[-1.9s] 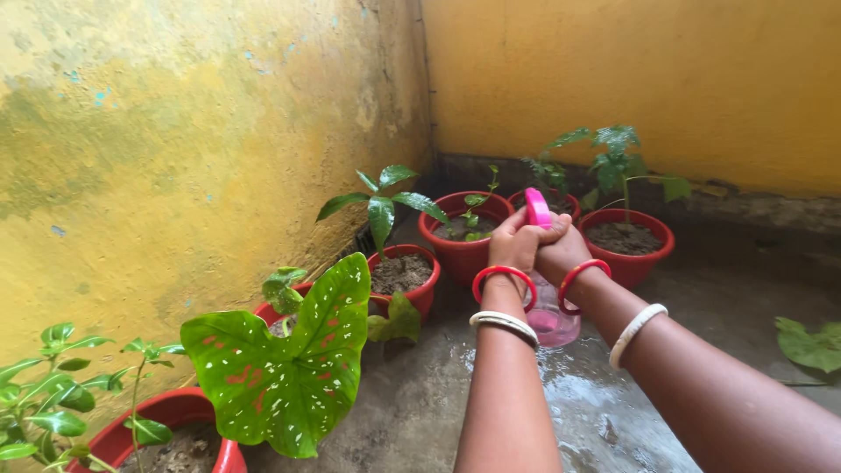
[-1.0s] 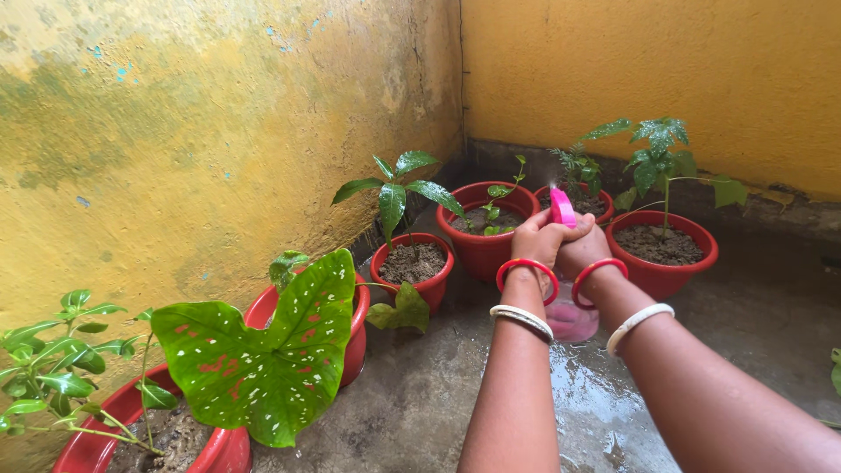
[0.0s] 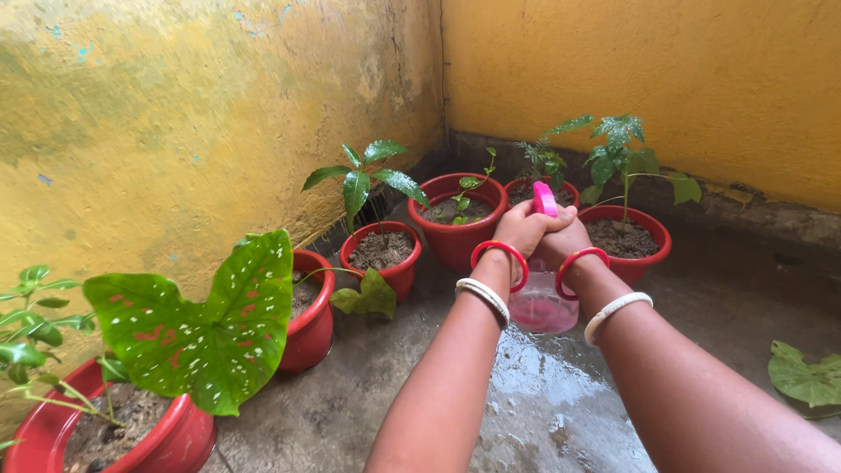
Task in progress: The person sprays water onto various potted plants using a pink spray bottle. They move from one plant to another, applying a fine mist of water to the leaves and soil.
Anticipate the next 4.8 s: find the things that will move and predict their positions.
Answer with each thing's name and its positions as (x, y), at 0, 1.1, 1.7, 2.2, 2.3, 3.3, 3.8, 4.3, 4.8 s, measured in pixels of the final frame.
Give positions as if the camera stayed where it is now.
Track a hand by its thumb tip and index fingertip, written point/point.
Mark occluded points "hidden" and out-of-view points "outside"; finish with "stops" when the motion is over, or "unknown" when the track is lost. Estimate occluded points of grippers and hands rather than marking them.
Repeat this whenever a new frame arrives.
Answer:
pink spray bottle: (543, 263) (584, 279) (638, 269) (619, 270) (610, 269) (503, 241) (488, 242) (488, 245) (499, 247)
left hand: (573, 213)/(563, 207) (615, 225)/(602, 207) (675, 211)/(655, 199) (658, 215)/(633, 203) (650, 215)/(628, 201) (520, 176)/(505, 165) (500, 172)/(487, 164) (498, 176)/(482, 171) (513, 182)/(501, 175)
right hand: (522, 232)/(526, 217) (574, 231)/(581, 234) (611, 230)/(614, 223) (598, 227)/(600, 221) (589, 226)/(592, 219) (470, 204)/(479, 199) (455, 204)/(460, 194) (452, 204)/(456, 190) (467, 205)/(474, 190)

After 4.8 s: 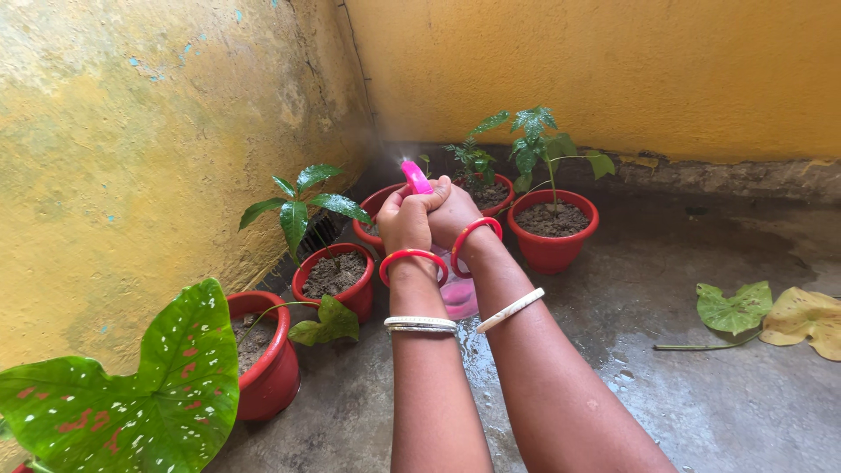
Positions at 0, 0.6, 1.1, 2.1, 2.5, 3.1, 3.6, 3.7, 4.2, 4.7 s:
pink spray bottle: (442, 247) (524, 240) (583, 241) (622, 242) (638, 253) (619, 255) (569, 268) (568, 272) (620, 266) (704, 274)
left hand: (441, 183)/(430, 178) (542, 176)/(529, 166) (608, 174)/(597, 169) (662, 173)/(651, 170) (678, 182)/(665, 173) (654, 186)/(642, 177) (598, 205)/(589, 199) (597, 213)/(589, 203) (659, 201)/(646, 190) (761, 209)/(737, 195)
right hand: (404, 212)/(409, 197) (495, 197)/(504, 189) (556, 198)/(562, 193) (595, 196)/(598, 185) (609, 202)/(613, 198) (594, 204)/(594, 200) (550, 217)/(549, 213) (549, 224)/(552, 218) (605, 208)/(607, 214) (700, 207)/(692, 217)

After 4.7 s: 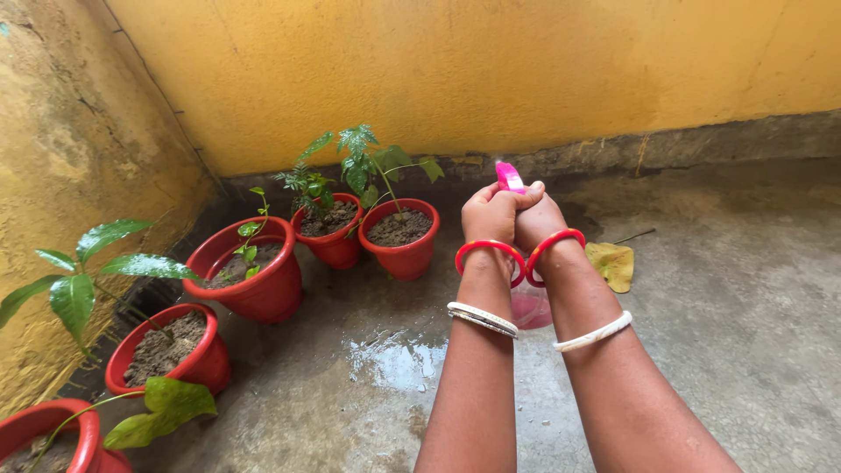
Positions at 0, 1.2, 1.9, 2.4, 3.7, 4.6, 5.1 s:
pink spray bottle: (519, 252) (558, 258) (498, 264) (432, 273) (431, 268) (407, 268) (380, 283)
left hand: (539, 188)/(525, 178) (578, 195)/(569, 193) (513, 199)/(503, 195) (439, 210)/(429, 204) (436, 206)/(427, 201) (413, 207)/(394, 199) (377, 221)/(362, 213)
right hand: (504, 193)/(502, 201) (535, 207)/(532, 209) (472, 219)/(472, 216) (402, 230)/(403, 223) (402, 230)/(402, 221) (376, 234)/(376, 221) (345, 252)/(349, 240)

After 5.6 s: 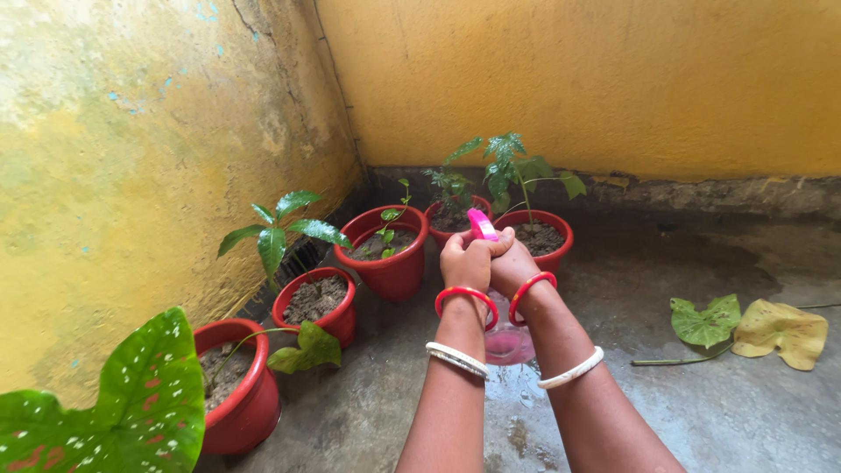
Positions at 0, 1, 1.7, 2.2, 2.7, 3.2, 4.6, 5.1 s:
pink spray bottle: (497, 293) (531, 283) (562, 282) (528, 285) (492, 292) (469, 298) (398, 310) (391, 304)
left hand: (507, 233)/(486, 228) (547, 222)/(524, 209) (583, 222)/(559, 211) (543, 227)/(519, 216) (500, 233)/(481, 221) (476, 237)/(454, 228) (396, 246)/(372, 238) (373, 236)/(357, 231)
right hand: (467, 257)/(475, 248) (498, 242)/(501, 228) (535, 238)/(535, 229) (498, 245)/(501, 232) (463, 254)/(468, 244) (436, 263)/(438, 245) (353, 278)/(357, 248) (343, 278)/(350, 262)

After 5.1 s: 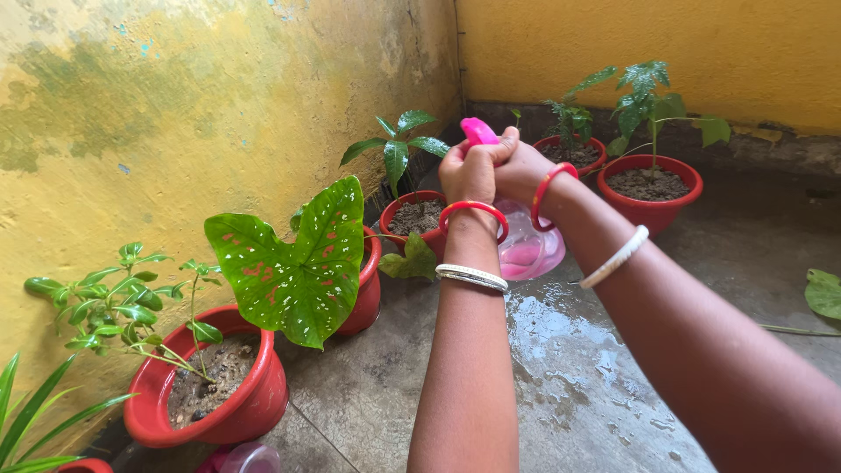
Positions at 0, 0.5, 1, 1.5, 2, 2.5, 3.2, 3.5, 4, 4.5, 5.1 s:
pink spray bottle: (511, 209) (488, 212) (475, 217) (473, 222) (475, 220) (512, 223) (570, 215) (596, 205) (652, 202) (685, 206) (649, 219)
left hand: (510, 137)/(486, 137) (486, 133)/(454, 139) (473, 148)/(453, 146) (473, 160)/(456, 152) (476, 161)/(458, 148) (520, 160)/(496, 151) (593, 151)/(561, 137) (625, 142)/(595, 124) (692, 139)/(657, 122) (732, 145)/(698, 128) (681, 161)/(652, 143)
right hand: (469, 180)/(473, 168) (439, 181)/(436, 162) (434, 190)/(430, 168) (436, 188)/(440, 166) (440, 191)/(440, 173) (475, 189)/(475, 168) (537, 176)/(538, 155) (563, 168)/(565, 142) (619, 164)/(621, 145) (662, 159)/(662, 152) (618, 180)/(618, 161)

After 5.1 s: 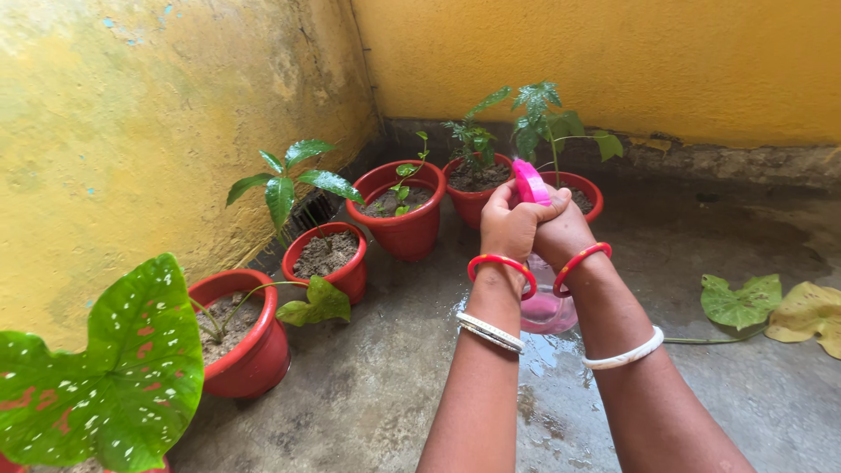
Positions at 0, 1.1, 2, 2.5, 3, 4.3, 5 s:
pink spray bottle: (540, 255) (401, 281) (352, 299) (353, 310) (309, 335) (260, 386) (252, 403)
left hand: (562, 196)/(538, 174) (405, 218)/(383, 198) (347, 235)/(322, 211) (345, 245)/(321, 225) (294, 265)/(270, 246) (231, 311)/(208, 294) (217, 332)/(198, 307)
right hand: (509, 213)/(509, 192) (358, 248)/(360, 221) (302, 267)/(303, 231) (307, 281)/(307, 251) (255, 308)/(256, 275) (195, 360)/(196, 330) (192, 375)/(193, 349)

